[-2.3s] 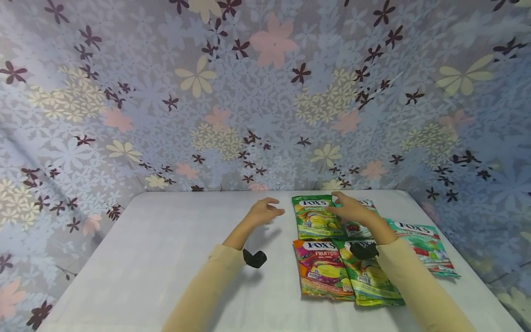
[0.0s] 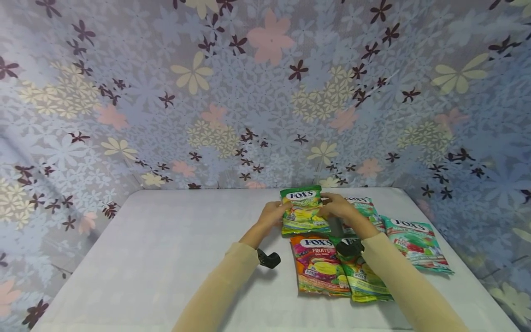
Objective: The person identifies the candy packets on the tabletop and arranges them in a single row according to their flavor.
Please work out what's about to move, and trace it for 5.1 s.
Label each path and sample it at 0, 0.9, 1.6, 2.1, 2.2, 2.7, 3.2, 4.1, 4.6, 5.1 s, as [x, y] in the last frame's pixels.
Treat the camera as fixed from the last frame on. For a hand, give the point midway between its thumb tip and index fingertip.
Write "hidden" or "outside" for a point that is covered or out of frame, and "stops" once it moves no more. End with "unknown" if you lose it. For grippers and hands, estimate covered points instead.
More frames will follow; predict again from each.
green Fox's candy packet: [304, 211] [287, 210] [263, 216] [242, 215] [237, 215] [216, 214] [200, 216] [195, 221] stops
left hand: [294, 203] [278, 206] [255, 209] [233, 207] [230, 206] [208, 208] [193, 212] [187, 219] stops
right hand: [324, 202] [310, 202] [287, 207] [265, 207] [260, 207] [240, 207] [223, 210] [216, 216] stops

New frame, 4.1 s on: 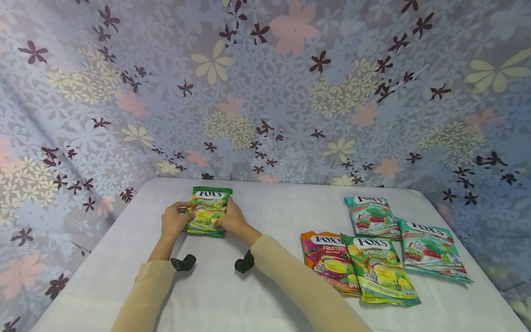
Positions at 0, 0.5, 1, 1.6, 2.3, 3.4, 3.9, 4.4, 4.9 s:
left hand: [199, 209] [201, 209] [200, 210] [209, 204] [264, 214] [337, 241] [361, 262] [366, 261] [370, 263]
right hand: [228, 208] [228, 209] [228, 210] [236, 213] [278, 214] [343, 227] [368, 235] [397, 237] [398, 246]

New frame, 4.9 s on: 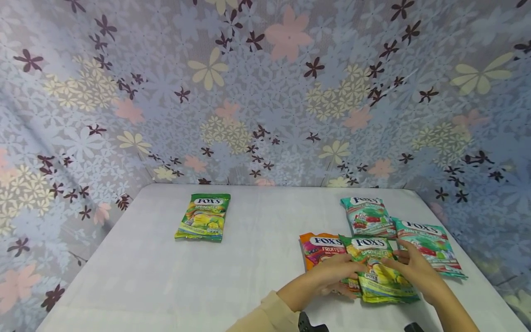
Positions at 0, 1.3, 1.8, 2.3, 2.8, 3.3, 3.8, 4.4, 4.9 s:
green Fox's candy packet: [378, 269] [380, 274] [375, 269] [358, 258] [340, 249] [321, 245] [306, 238] [290, 232] [272, 226]
left hand: [368, 262] [369, 262] [360, 258] [342, 247] [326, 239] [310, 236] [295, 230] [280, 225] [267, 223]

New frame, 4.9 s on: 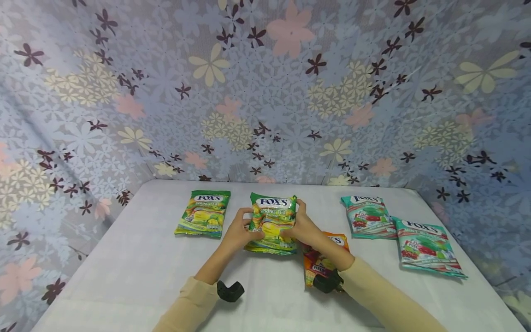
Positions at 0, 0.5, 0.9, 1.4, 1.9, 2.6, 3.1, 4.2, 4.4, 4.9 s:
green Fox's candy packet: [272, 224] [259, 219] [249, 214] [244, 213] stops
left hand: [267, 221] [255, 216] [244, 211] [239, 211] [238, 212] [237, 211] [243, 207] [298, 233] [304, 240] [310, 247]
right hand: [295, 213] [280, 209] [268, 205] [263, 205] [262, 206] [261, 208] [268, 203] [342, 220] [350, 228] [356, 245]

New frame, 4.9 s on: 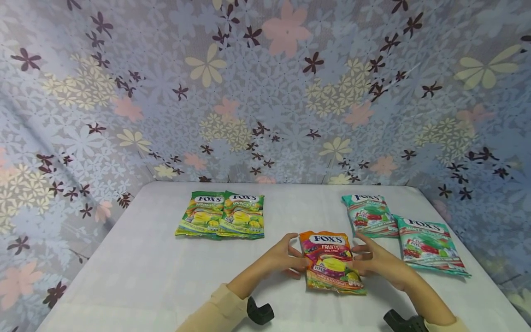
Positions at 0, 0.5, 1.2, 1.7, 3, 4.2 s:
orange Fox's Fruits candy packet: [331, 263] [327, 264] [316, 252] [309, 238] [299, 233] [284, 215]
left hand: [310, 247] [313, 249] [303, 239] [297, 227] [287, 223] [274, 210]
right hand: [357, 244] [353, 251] [343, 242] [335, 230] [325, 227] [306, 210]

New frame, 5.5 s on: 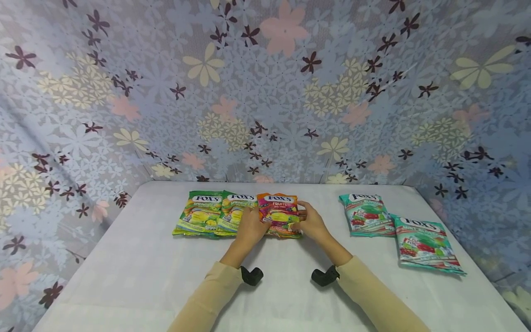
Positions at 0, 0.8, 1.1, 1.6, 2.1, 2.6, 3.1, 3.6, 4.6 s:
teal Fox's mint candy packet: [367, 215] [367, 215] [367, 215] [367, 215] [365, 215] [359, 220] [355, 222] [340, 223] [313, 215]
left hand: [272, 215] [284, 201] [306, 201] [336, 210] [346, 211] [343, 214] [341, 216] [329, 215] [300, 203]
right hand: [300, 212] [320, 209] [346, 201] [380, 204] [386, 205] [385, 209] [377, 208] [364, 205] [337, 198]

